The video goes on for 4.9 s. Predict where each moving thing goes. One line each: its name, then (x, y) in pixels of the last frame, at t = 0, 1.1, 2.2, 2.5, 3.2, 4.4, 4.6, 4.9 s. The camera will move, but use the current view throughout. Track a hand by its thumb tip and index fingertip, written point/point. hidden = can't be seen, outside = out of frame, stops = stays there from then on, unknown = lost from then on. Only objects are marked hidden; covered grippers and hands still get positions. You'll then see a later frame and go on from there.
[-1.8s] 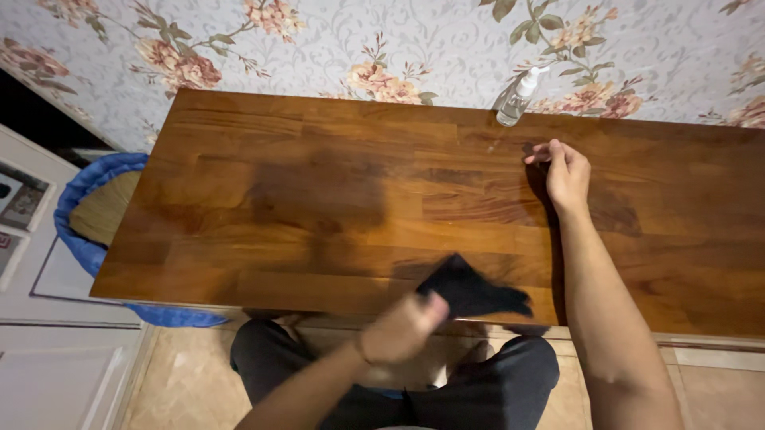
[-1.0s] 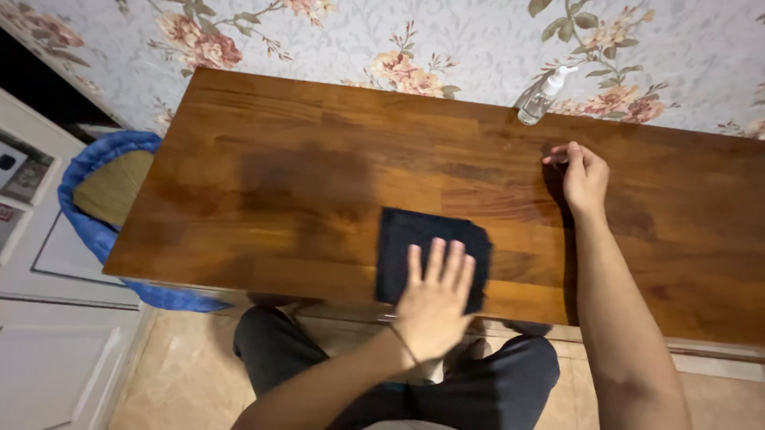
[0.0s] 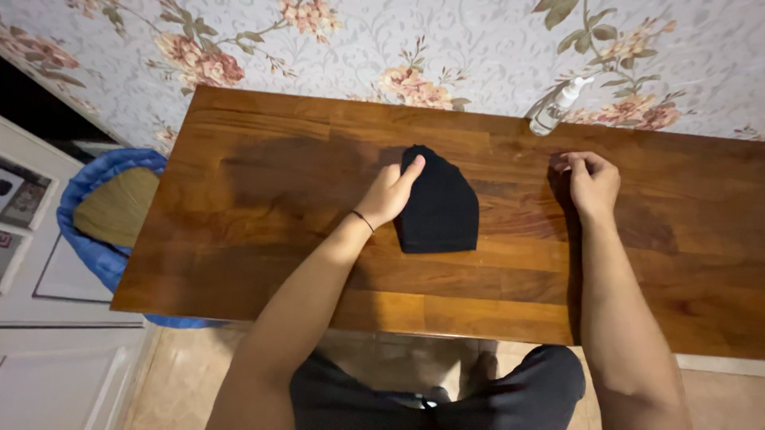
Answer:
black cloth: (438, 203) (432, 200) (242, 102) (213, 107) (208, 124) (218, 132) (220, 131) (231, 127)
left hand: (420, 157)/(405, 191) (405, 157)/(404, 186) (200, 90)/(226, 89) (180, 108)/(206, 120) (173, 122)/(203, 123) (187, 130)/(209, 121) (196, 131)/(218, 126) (201, 123)/(219, 124)
right hand: (573, 157)/(563, 159) (553, 159)/(544, 165) (512, 183)/(524, 157) (510, 180)/(521, 153) (507, 187)/(515, 164) (510, 189)/(514, 173) (508, 184)/(513, 169) (506, 183)/(513, 168)

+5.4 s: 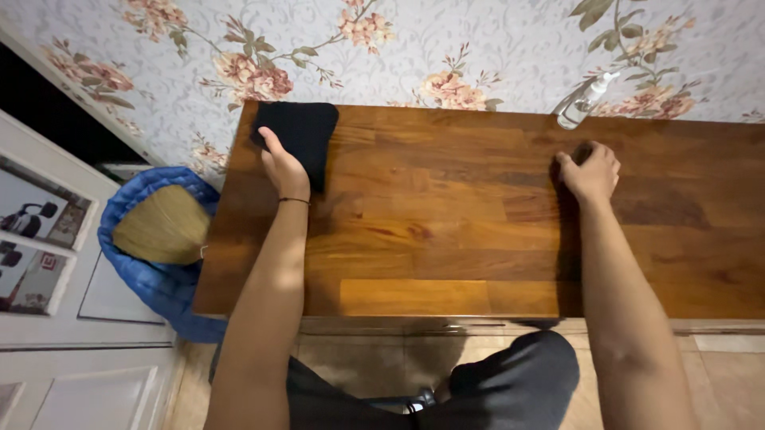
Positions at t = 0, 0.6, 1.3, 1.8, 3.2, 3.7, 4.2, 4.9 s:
black cloth: (299, 135) (306, 131) (278, 111) (252, 106) (306, 143) stops
clear spray bottle with white nozzle: (583, 103) (582, 99) (471, 134) (501, 146) (484, 150) stops
left hand: (263, 130)/(279, 128) (267, 121)/(277, 119) (247, 115)/(271, 124) (235, 114)/(226, 113) (200, 142)/(196, 130) (252, 317)/(247, 303) (250, 314)/(225, 306) (256, 317)/(240, 299)
right hand: (560, 156)/(593, 142) (568, 105)/(609, 99) (455, 141)/(465, 132) (486, 136)/(493, 133) (466, 150)/(474, 147) stops

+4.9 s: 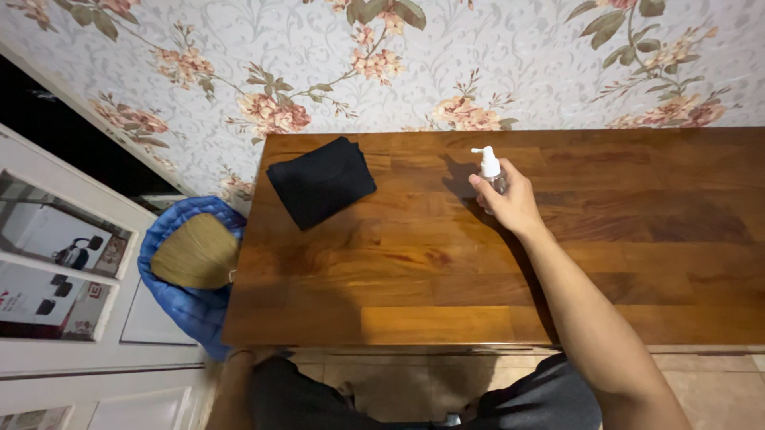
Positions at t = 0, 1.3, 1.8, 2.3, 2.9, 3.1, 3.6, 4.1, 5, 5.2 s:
black cloth: (320, 182) (332, 172) (541, 212) (531, 210) stops
clear spray bottle with white nozzle: (491, 178) (511, 167) (523, 163) (380, 165) (343, 165) (345, 164) (349, 165) (373, 170) (477, 205) (469, 206)
left hand: (280, 350)/(264, 332) (370, 179)/(367, 179) (480, 205)/(477, 192) (394, 177)/(381, 157) (355, 167)/(348, 127) (353, 167)/(350, 126) (360, 171)/(357, 132) (384, 176)/(373, 136) (310, 139)/(314, 135) (317, 145)/(319, 140)
right hand: (472, 178)/(480, 172) (500, 166)/(507, 156) (512, 173)/(528, 148) (445, 197)/(454, 161) (481, 184)/(492, 164) (483, 183)/(495, 163) (482, 184)/(492, 164) (494, 168)/(503, 154) (464, 203)/(462, 187) (460, 202)/(460, 170)

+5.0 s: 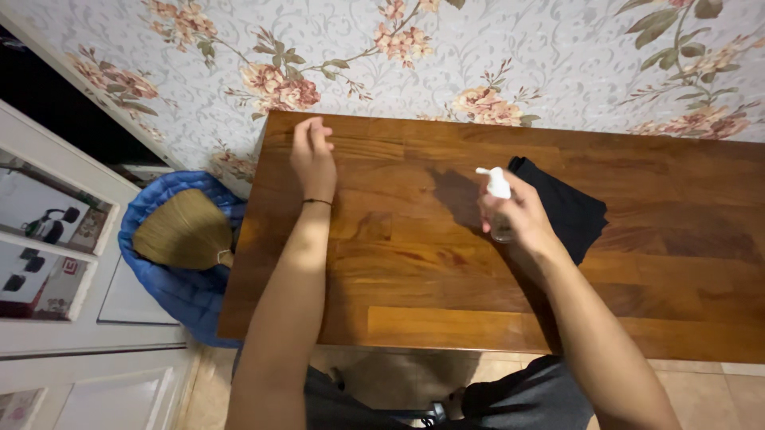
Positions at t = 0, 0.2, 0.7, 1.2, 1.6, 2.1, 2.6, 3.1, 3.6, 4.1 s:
black cloth: (559, 210) (559, 210) (559, 210) (559, 210) (559, 210) (559, 210) (559, 210) (559, 210) (559, 210) (546, 202)
clear spray bottle with white nozzle: (500, 205) (493, 207) (493, 219) (542, 223) (539, 192) (502, 125) (484, 115) (568, 125) (562, 119) (538, 116)
left hand: (321, 123)/(326, 119) (328, 130)/(330, 125) (318, 129)/(323, 125) (300, 130)/(311, 122) (295, 130)/(312, 123) (315, 127)/(329, 124) (326, 127)/(338, 128) (329, 131)/(337, 129) (336, 131)/(343, 131) (341, 132)/(344, 134)
right hand: (484, 203)/(482, 185) (483, 202)/(485, 167) (489, 208)/(481, 188) (531, 202)/(512, 186) (544, 178)/(534, 158) (491, 115)/(514, 115) (474, 108)/(496, 104) (563, 121)/(588, 113) (557, 117)/(580, 109) (506, 224)/(518, 193)

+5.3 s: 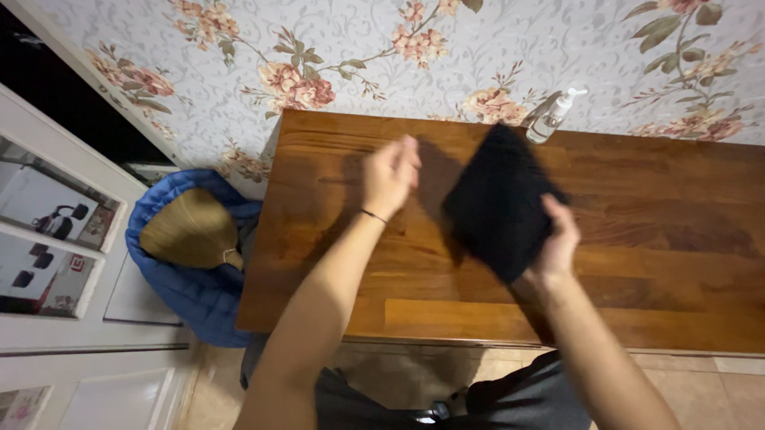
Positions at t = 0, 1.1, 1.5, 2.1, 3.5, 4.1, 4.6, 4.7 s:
black cloth: (502, 203) (406, 192) (394, 231) (525, 152) (384, 210) stops
left hand: (409, 141)/(414, 157) (306, 118)/(324, 137) (307, 117)/(324, 135) (307, 118)/(324, 133) (301, 122)/(319, 136) (302, 130)/(321, 143) stops
right hand: (547, 198)/(519, 185) (366, 216)/(377, 182) (396, 245)/(385, 243) (493, 134)/(510, 134) (360, 250)/(349, 220) (365, 253)/(353, 222) stops

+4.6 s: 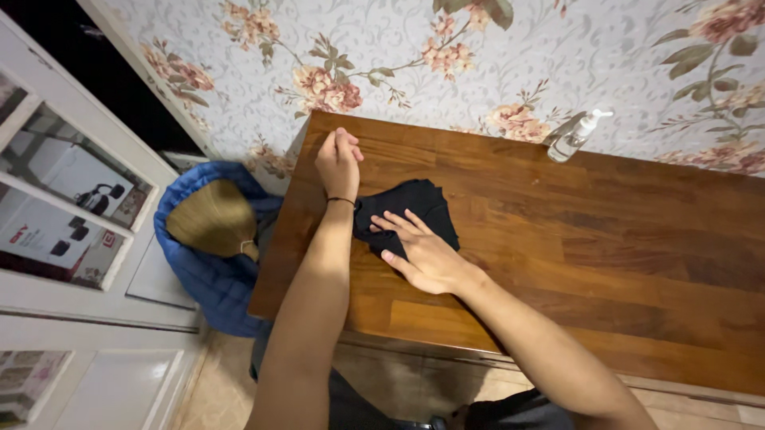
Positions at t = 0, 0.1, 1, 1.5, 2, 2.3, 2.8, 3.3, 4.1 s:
black cloth: (408, 217) (407, 217) (410, 221) (422, 201) (453, 197) (454, 194) (359, 139) (317, 126) (338, 129)
left hand: (339, 129)/(354, 144) (338, 131)/(354, 144) (338, 135)/(354, 149) (371, 131)/(408, 148) (433, 182)/(448, 192) (435, 167)/(447, 178) (331, 121)/(363, 114) (320, 127)/(331, 123) (332, 124)/(340, 118)
right hand: (386, 255)/(378, 226) (385, 256)/(377, 229) (388, 261)/(380, 230) (452, 191)/(429, 197) (506, 164)/(469, 159) (515, 161)/(474, 157) (525, 155)/(477, 163) (492, 165)/(456, 182) (510, 156)/(473, 169)

